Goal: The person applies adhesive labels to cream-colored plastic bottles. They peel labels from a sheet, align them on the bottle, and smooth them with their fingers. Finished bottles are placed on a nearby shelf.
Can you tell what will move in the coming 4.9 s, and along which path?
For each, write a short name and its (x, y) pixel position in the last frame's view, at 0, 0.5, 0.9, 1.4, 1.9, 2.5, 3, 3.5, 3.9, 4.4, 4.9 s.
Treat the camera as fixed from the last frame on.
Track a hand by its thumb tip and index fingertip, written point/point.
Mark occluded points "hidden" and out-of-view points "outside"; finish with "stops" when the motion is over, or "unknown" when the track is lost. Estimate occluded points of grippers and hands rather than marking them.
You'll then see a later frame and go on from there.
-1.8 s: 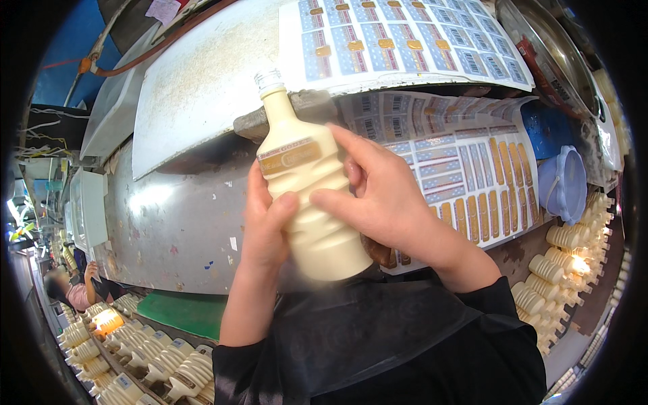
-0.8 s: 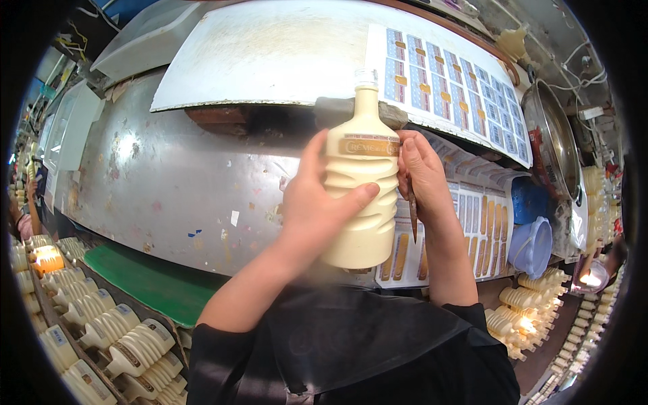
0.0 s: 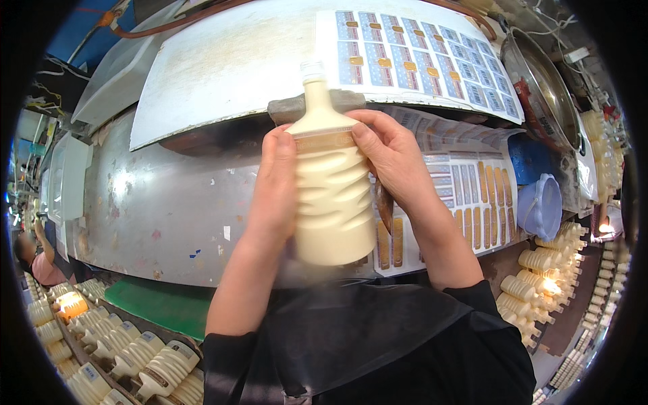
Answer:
flat brown scraper: (385, 206) (388, 201) (384, 205) (381, 205) (379, 206) (382, 204) (380, 204) (390, 129) (383, 138) (297, 174) (302, 174)
left hand: (279, 132)/(303, 126) (281, 134)/(302, 127) (279, 136)/(300, 129) (279, 133)/(300, 127) (277, 132)/(299, 126) (276, 136)/(301, 128) (277, 134)/(301, 127) (276, 130)/(302, 125) (278, 132)/(310, 128) (262, 135)/(313, 123) (266, 134)/(318, 123)
right hand: (351, 122)/(342, 119) (355, 125)/(345, 122) (354, 122)/(342, 122) (350, 126)/(339, 124) (346, 126)/(338, 123) (349, 125)/(340, 123) (352, 118)/(340, 121) (400, 114)/(389, 99) (390, 129)/(389, 111) (319, 202)/(300, 186) (329, 179)/(305, 165)

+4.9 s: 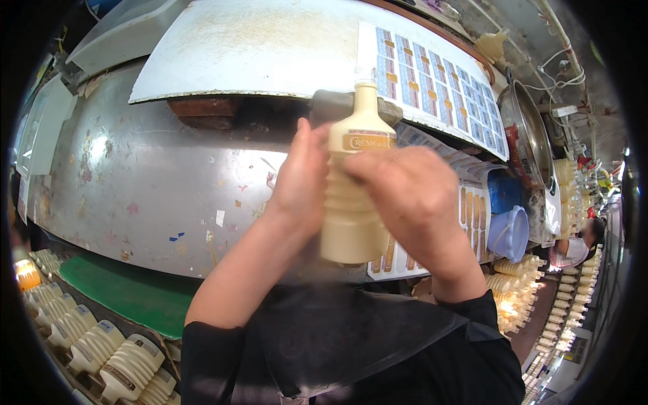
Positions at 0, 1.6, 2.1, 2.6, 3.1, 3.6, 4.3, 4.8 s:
flat brown scraper: (350, 165) (399, 117) (365, 88) (403, 118) (367, 88) (401, 116) hidden hidden
dotted label with gold badge: (461, 113) (461, 113) (461, 113) (461, 113) (461, 113) (461, 113) (458, 118) (369, 211)
left hand: (300, 120)/(349, 123) (364, 195)/(328, 135) (380, 197)/(328, 132) (353, 197)/(321, 130) (363, 194)/(313, 132) (346, 192)/(316, 129) (340, 223)/(298, 164) (338, 249)/(296, 186)
right hand: (373, 175)/(360, 156) (408, 114)/(415, 91) (366, 105)/(374, 72) (408, 120)/(418, 97) (374, 104)/(378, 79) (403, 121)/(415, 97) (456, 139)/(455, 125) (403, 234)/(393, 229)

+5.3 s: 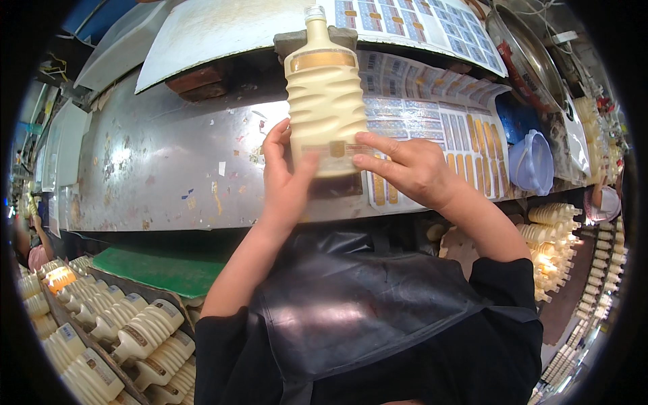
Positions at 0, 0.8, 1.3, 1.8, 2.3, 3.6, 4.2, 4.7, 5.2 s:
flat brown scraper: hidden (384, 208) (383, 209) (388, 209) (384, 208) (395, 223) (383, 210) stops
dotted label with gold badge: (331, 155) (331, 155) (332, 155) (332, 156) (332, 157) (316, 156) (328, 155) stops
left hand: (315, 151)/(287, 119) (311, 151)/(288, 119) (311, 151)/(288, 118) (312, 153)/(287, 119) (321, 160)/(287, 121) (311, 173)/(280, 138) (305, 157)/(282, 135) (314, 154)/(286, 135) unknown
right hand: (381, 165)/(367, 157) (352, 148)/(349, 138) (356, 146)/(347, 137) (358, 146)/(349, 140) (359, 145)/(350, 140) (373, 163)/(355, 136) (356, 146)/(350, 132) (351, 149)/(346, 136) (351, 149)/(347, 137)

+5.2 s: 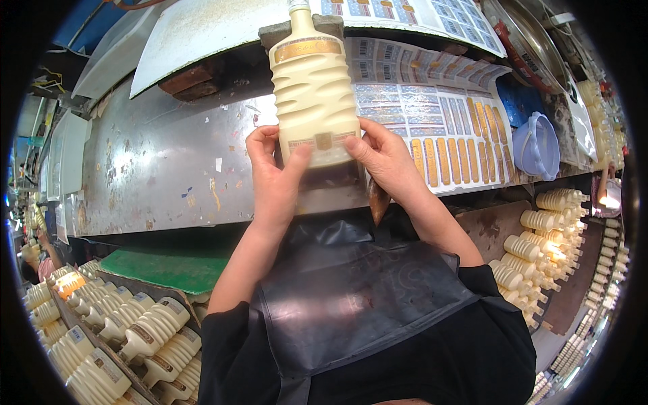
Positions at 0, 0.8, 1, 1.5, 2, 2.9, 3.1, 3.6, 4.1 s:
flat brown scraper: (378, 199) (328, 137) (367, 167) (371, 145) (368, 184) (365, 185) (372, 182) (364, 181) (387, 142)
right hand: (345, 138)/(341, 126) (350, 157)/(337, 141) (352, 165)/(348, 146) (373, 138)/(380, 116) (349, 132)/(346, 123) (344, 136)/(346, 126) (356, 131)/(344, 122) (351, 131)/(338, 118) (393, 113)/(373, 116)

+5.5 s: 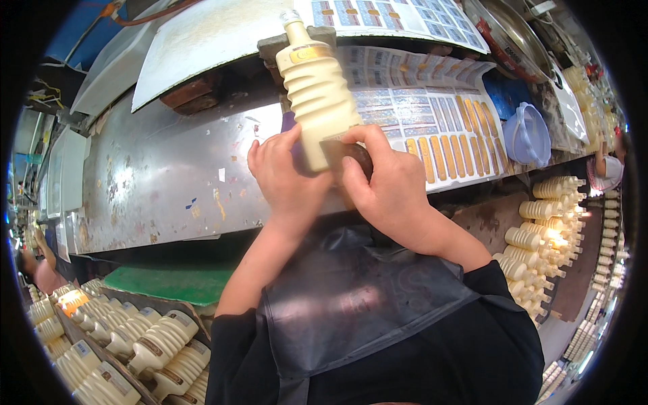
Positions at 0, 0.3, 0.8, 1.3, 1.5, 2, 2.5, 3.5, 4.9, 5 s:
flat brown scraper: (344, 159) (343, 163) (371, 157) (368, 158) (382, 150) (370, 183) (371, 188) (318, 175) (364, 153) (368, 154)
dotted label with gold badge: hidden (336, 142) (326, 148) stops
left hand: (330, 164)/(298, 126) (326, 166)/(293, 129) (305, 147)/(278, 125) (291, 140)/(282, 129) (294, 141)/(277, 127) (322, 139)/(275, 118) (319, 139)/(276, 118) (289, 142)/(277, 123) (301, 145)/(277, 124) (292, 145)/(276, 124)
right hand: (356, 156)/(356, 138) (357, 155)/(357, 136) (375, 144)/(377, 133) (372, 145)/(371, 134) (384, 131)/(377, 122) (343, 130)/(334, 122) (346, 139)/(336, 124) (350, 181)/(335, 173) (368, 142)/(377, 129) (373, 140)/(381, 129)

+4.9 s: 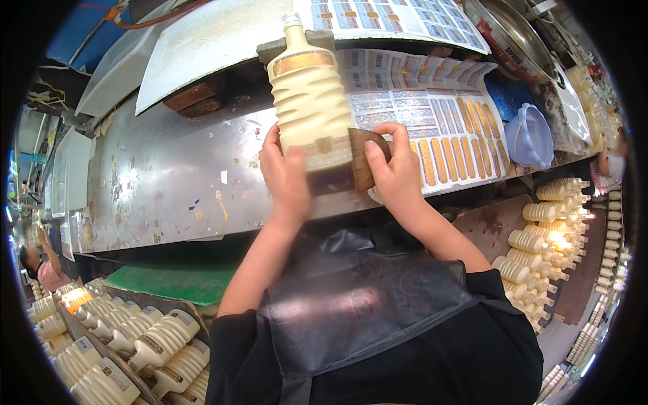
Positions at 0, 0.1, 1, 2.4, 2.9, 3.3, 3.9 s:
flat brown scraper: (363, 156) (368, 157) (350, 162) (369, 162) (386, 159) hidden hidden
dotted label with gold badge: (323, 151) (322, 151) (327, 150) (326, 153) (309, 155) (313, 155) (317, 154)
left hand: (301, 147)/(278, 127) (292, 148)/(277, 127) (324, 166)/(291, 128) (321, 169)/(297, 136) (316, 167)/(273, 127) (317, 171)/(276, 129) (312, 146)/(275, 122)
right hand: (368, 144)/(377, 132) (373, 142)/(381, 132) (357, 151)/(361, 137) (378, 147)/(381, 134) (387, 134)/(376, 128) (334, 158)/(343, 134) (339, 149)/(344, 129)

